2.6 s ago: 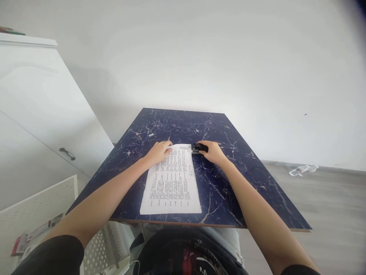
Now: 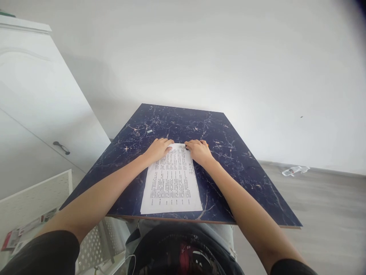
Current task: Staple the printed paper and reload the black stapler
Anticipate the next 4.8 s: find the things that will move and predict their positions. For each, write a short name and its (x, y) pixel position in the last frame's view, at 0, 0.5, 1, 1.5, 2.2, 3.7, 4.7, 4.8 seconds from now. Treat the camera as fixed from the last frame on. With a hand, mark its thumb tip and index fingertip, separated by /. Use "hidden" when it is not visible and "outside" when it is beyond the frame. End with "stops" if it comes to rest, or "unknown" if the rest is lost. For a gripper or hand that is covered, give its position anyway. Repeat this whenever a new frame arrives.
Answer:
black stapler: (189, 146) (197, 144) (215, 137) (188, 148) (188, 149) (190, 147) (199, 136) (196, 139)
printed paper: (172, 178) (174, 181) (183, 177) (188, 174) stops
left hand: (171, 147)/(174, 144) (171, 147)/(174, 145) (179, 146)/(182, 145) (164, 131)/(168, 133) (173, 134)/(178, 138) (162, 131)/(170, 133) (166, 132)/(166, 136) (165, 130)/(164, 135)
right hand: (189, 146)/(185, 145) (194, 148)/(191, 138) (215, 140)/(214, 134) (190, 151)/(187, 145) (196, 148)/(190, 146) (192, 148)/(192, 143) (199, 140)/(202, 135) (197, 142)/(200, 138)

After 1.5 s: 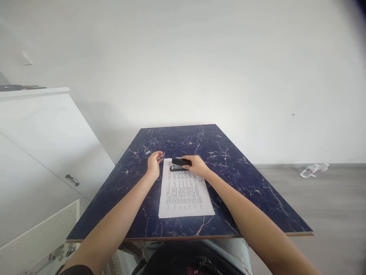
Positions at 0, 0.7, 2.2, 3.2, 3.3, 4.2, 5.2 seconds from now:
black stapler: (181, 164) (180, 165) (180, 163) (186, 152) (185, 155) (177, 168) (177, 168)
silver staple strip: hidden hidden hidden hidden hidden (179, 162) (211, 153)
left hand: (159, 152)/(163, 153) (166, 153)/(171, 156) (157, 152)/(164, 152) (160, 152)/(160, 156) (158, 151)/(158, 156) (180, 164)/(178, 162) (140, 154)/(143, 153)
right hand: (184, 167)/(180, 161) (189, 163)/(184, 162) (183, 164)/(185, 159) (188, 155)/(192, 150) (188, 158)/(191, 153) (182, 165)/(182, 158) (214, 150)/(215, 151)

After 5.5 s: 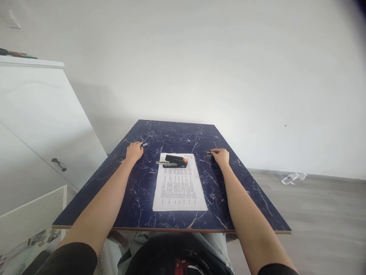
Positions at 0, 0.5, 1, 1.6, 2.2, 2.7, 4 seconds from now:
black stapler: (175, 161) (175, 161) (175, 161) (178, 158) (181, 157) stops
silver staple strip: (145, 144) (148, 143) (152, 142) (161, 144) hidden hidden hidden
left hand: (141, 147)/(143, 143) (146, 147)/(148, 145) (153, 144)/(155, 142) (162, 145)/(163, 144) (171, 158)/(173, 156) (171, 159)/(173, 158) (168, 159)/(169, 156)
right hand: (212, 152)/(212, 152) (221, 148)/(218, 146) (184, 157)/(181, 151) (181, 161)/(178, 153) (184, 160)/(181, 153) (184, 160)/(181, 153) (187, 163)/(185, 155)

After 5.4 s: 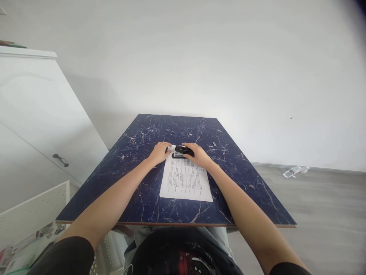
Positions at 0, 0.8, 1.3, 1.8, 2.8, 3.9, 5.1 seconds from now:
black stapler: (183, 152) (190, 155) (215, 158) (217, 158) stops
printed paper: (186, 175) (191, 179) (216, 181) (219, 182) (232, 182) (232, 182) (228, 182)
left hand: (170, 150)/(172, 147) (166, 148)/(170, 145) (168, 148)/(170, 146) (168, 149)/(170, 147) (168, 150)/(169, 150) (170, 151)/(167, 156) (226, 260)/(226, 261)
right hand: (185, 155)/(181, 145) (193, 157)/(185, 149) (220, 161)/(211, 154) (222, 162)/(214, 156) (172, 158)/(173, 160) (171, 160)/(172, 164) (223, 161)/(219, 153)

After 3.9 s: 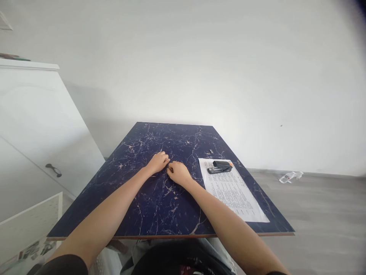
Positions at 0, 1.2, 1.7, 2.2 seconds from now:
black stapler: (220, 167) (218, 166) (169, 163) (140, 162)
printed paper: (230, 189) (227, 190) (169, 189) (136, 188)
left hand: (169, 159)/(165, 164) (228, 274)/outside outside unknown
right hand: (170, 169)/(171, 172) (221, 168)/(216, 160) (172, 165)/(168, 157) (143, 166)/(139, 157)

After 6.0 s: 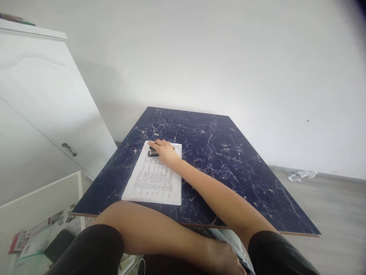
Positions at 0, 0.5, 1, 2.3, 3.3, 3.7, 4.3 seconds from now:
black stapler: (156, 150) (180, 154) (194, 152) (223, 151) (218, 150) stops
printed paper: (156, 173) (184, 178) (195, 183) (194, 179) stops
right hand: (161, 150)/(148, 144) (183, 153)/(173, 148) (197, 153)/(191, 142) (225, 154)/(217, 148) (218, 154)/(210, 146) (216, 152)/(208, 145) (213, 147)/(209, 143)

